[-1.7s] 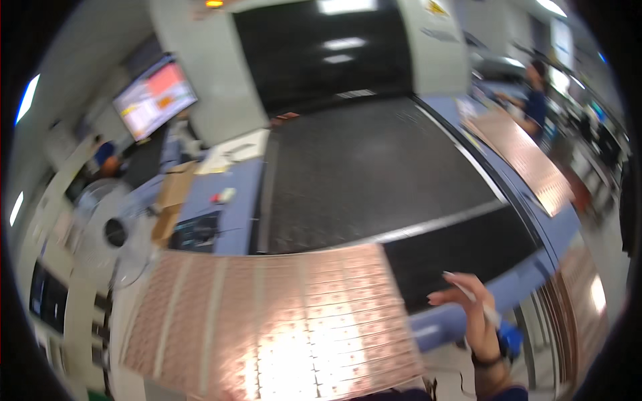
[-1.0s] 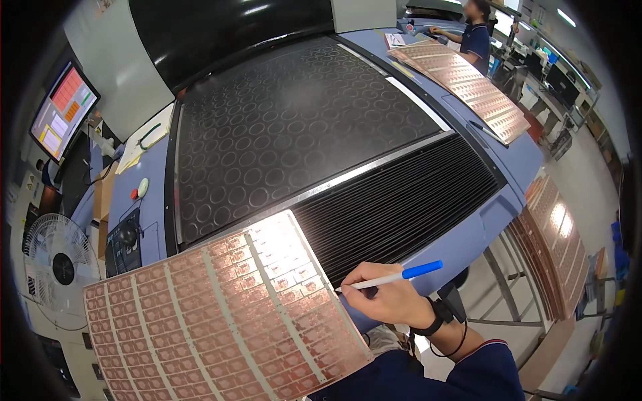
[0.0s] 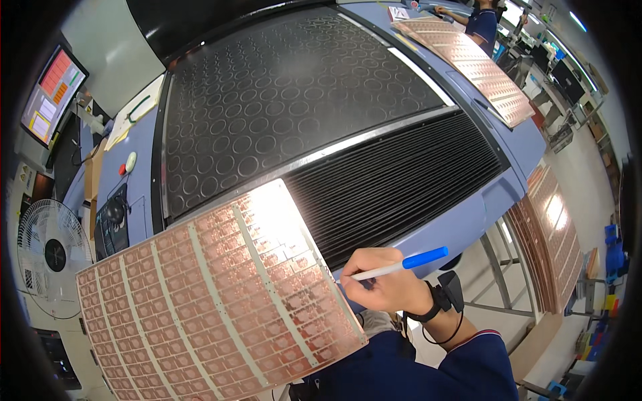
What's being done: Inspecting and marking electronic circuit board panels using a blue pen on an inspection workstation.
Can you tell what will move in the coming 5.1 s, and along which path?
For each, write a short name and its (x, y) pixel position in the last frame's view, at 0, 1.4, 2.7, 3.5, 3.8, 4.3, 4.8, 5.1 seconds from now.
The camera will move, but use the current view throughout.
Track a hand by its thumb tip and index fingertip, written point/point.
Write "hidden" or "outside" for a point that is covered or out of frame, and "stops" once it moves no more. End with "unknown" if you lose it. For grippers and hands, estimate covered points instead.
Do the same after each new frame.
white pen with blue cap: (395, 267) (437, 249) (537, 255) (567, 331) (571, 336) (450, 281) (403, 294) (435, 277)
copper circuit board panel: (209, 299) (226, 379) hidden hidden hidden hidden hidden hidden
copper circuit board panel: (555, 231) hidden (556, 237) (594, 231) (612, 157) (358, 89) (409, 40) (297, 85)
left hand: (172, 380)/(156, 368) outside (181, 374)/(183, 368) (185, 217)/(192, 220) (189, 223)/(193, 223) (191, 228)/(191, 223) (148, 211)/(156, 203) (147, 235)/(164, 204)
right hand: (345, 281)/(349, 279) (387, 254)/(393, 252) (536, 248)/(546, 248) (578, 293)/(580, 291) (590, 294)/(594, 285) (401, 231)/(385, 203) (348, 240)/(334, 215) (385, 241)/(385, 245)

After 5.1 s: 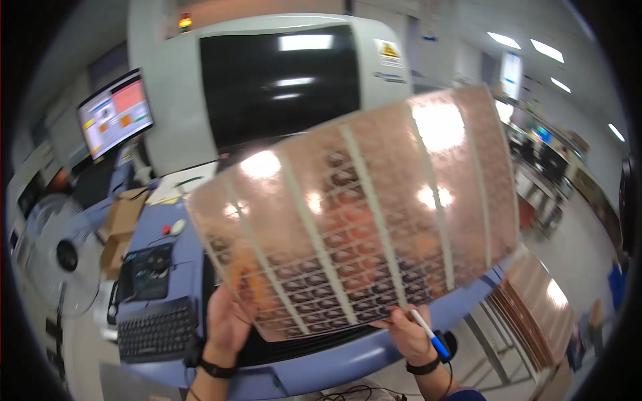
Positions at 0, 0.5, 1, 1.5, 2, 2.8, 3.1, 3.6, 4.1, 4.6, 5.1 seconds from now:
white pen with blue cap: (429, 333) (413, 308) (439, 252) (370, 237) (351, 276) (337, 283) (337, 281) (329, 291) (328, 316) stops
copper circuit board panel: (361, 221) (277, 210) (317, 269) (295, 94) (302, 232) (300, 235) (299, 234) (283, 206) (283, 206) hidden hidden
left hand: (217, 290)/(233, 272) (203, 290)/(205, 283) (273, 321)/(272, 315) (280, 303)/(265, 276) (258, 300)/(240, 279) (192, 331)/(169, 318) (159, 350)/(146, 343) (301, 289)/(298, 276) (305, 314)/(302, 309) stops
right hand: (394, 313)/(395, 316) (391, 297)/(378, 279) (396, 232)/(379, 217) (354, 197)/(346, 173) (334, 274)/(335, 261) (325, 286)/(326, 268) (323, 283)/(324, 267) (307, 285)/(302, 268) (304, 310)/(299, 295) (305, 305)/(299, 289) (306, 305)/(300, 288)

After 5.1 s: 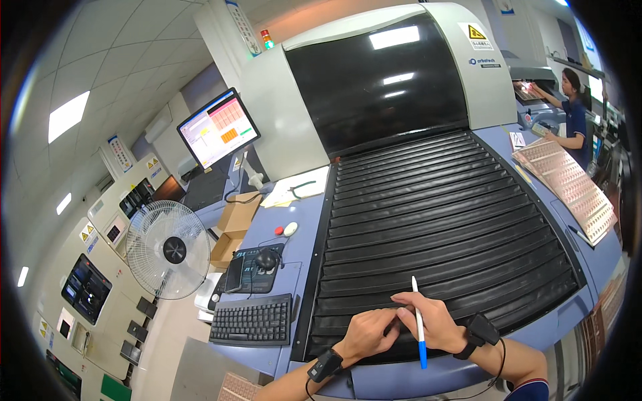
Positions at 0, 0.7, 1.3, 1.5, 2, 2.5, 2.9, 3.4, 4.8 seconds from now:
white pen with blue cap: (418, 323) (418, 324) (418, 324) (419, 323) (419, 324) (419, 324) (418, 324) (417, 324) (445, 288)
left hand: (396, 323)/(398, 314) (396, 318)/(394, 310) (397, 318)/(394, 309) (397, 317)/(394, 308) (399, 319)/(395, 311) (399, 319)/(393, 313) (399, 318)/(393, 311) (398, 318)/(392, 312) (359, 280)/(355, 276)
right hand: (399, 313)/(398, 296) (399, 314)/(398, 298) (399, 314)/(398, 298) (399, 314)/(398, 298) (400, 314)/(398, 298) (399, 315)/(397, 298) (399, 314)/(397, 299) (398, 314)/(397, 300) (429, 272)/(427, 258)

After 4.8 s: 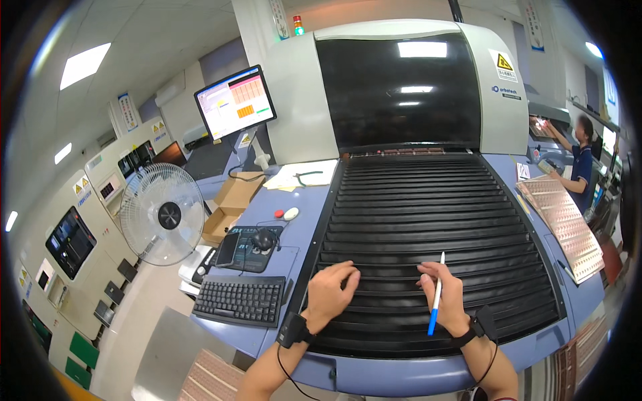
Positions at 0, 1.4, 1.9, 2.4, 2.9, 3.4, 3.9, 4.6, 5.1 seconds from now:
white pen with blue cap: (437, 295) (503, 224) (450, 266) (426, 299) (421, 303) (423, 303) (415, 326) (419, 325) (407, 329)
copper circuit board panel: (401, 152) (427, 145) (396, 236) (399, 243) (414, 243) (409, 228) (409, 228) hidden hidden
left hand: (356, 273)/(353, 270) (355, 263)/(345, 241) (361, 282)/(350, 263) (350, 287)/(339, 278) (232, 314)/(217, 305) (374, 295)/(373, 282) (390, 310)/(390, 301) (395, 310)/(394, 302) (387, 313)/(386, 308)
right hand: (424, 276)/(425, 264) (484, 208)/(482, 206) (430, 264)/(422, 269) (414, 294)/(425, 283) (411, 299)/(425, 285) (408, 294)/(411, 277) (399, 317)/(398, 303) (403, 314)/(401, 301) (393, 320)/(392, 307)

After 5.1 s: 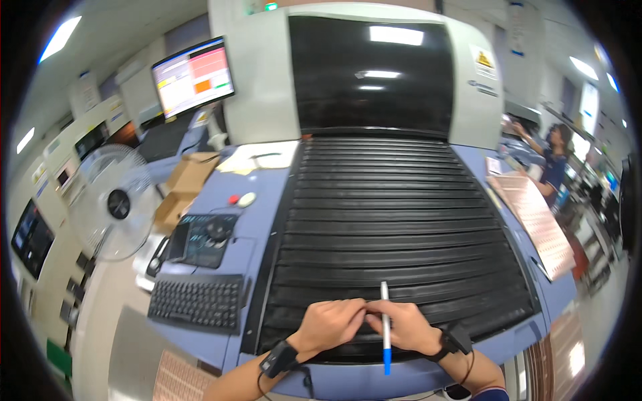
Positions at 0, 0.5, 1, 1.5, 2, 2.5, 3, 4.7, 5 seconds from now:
white pen with blue cap: (386, 329) (379, 329) (374, 330) (371, 329) (371, 329) (370, 328) (369, 328) (408, 318) (420, 305)
left hand: (363, 312)/(362, 306) (356, 309)/(356, 302) (351, 310)/(351, 303) (349, 308)/(349, 302) (349, 309)/(348, 303) (349, 310)/(349, 304) (348, 310)/(348, 304) (378, 305)/(370, 301) (373, 292)/(367, 286)
right hand: (370, 319)/(368, 305) (364, 319)/(363, 305) (362, 320)/(361, 310) (361, 319)/(362, 310) (360, 320)/(364, 312) (359, 319)/(365, 313) (357, 320)/(364, 315) (388, 303)/(383, 292) (402, 289)/(398, 278)

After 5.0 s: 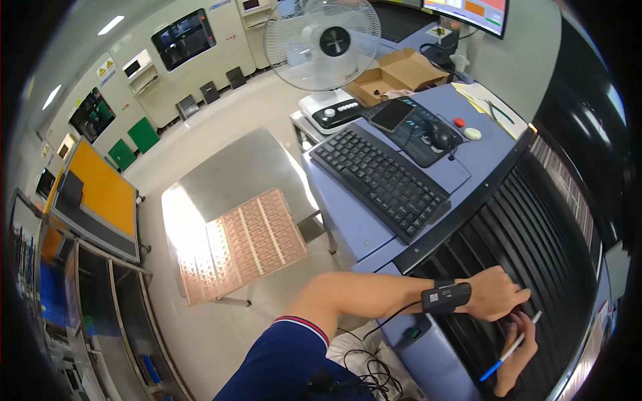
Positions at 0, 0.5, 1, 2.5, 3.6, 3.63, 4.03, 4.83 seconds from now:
white pen with blue cap: (512, 349) (552, 343) (539, 327) outside outside outside outside outside
copper circuit board panel: (567, 190) (536, 247) (549, 277) (398, 273) (397, 276) (397, 276) (397, 278) (221, 240)
left hand: (507, 307)/(509, 298) (502, 238)/(506, 215) (531, 212)/(528, 193) (297, 296)/(293, 267) (296, 289)/(297, 261) (295, 289)/(297, 260) (293, 287)/(298, 256) (202, 269)/(209, 266)
right hand: (518, 324)/(522, 313) (558, 317)/(564, 309) (538, 318)/(555, 304) (470, 388)/(471, 386) (472, 386)/(471, 388) (472, 386)/(471, 388) (470, 390)/(470, 391) outside

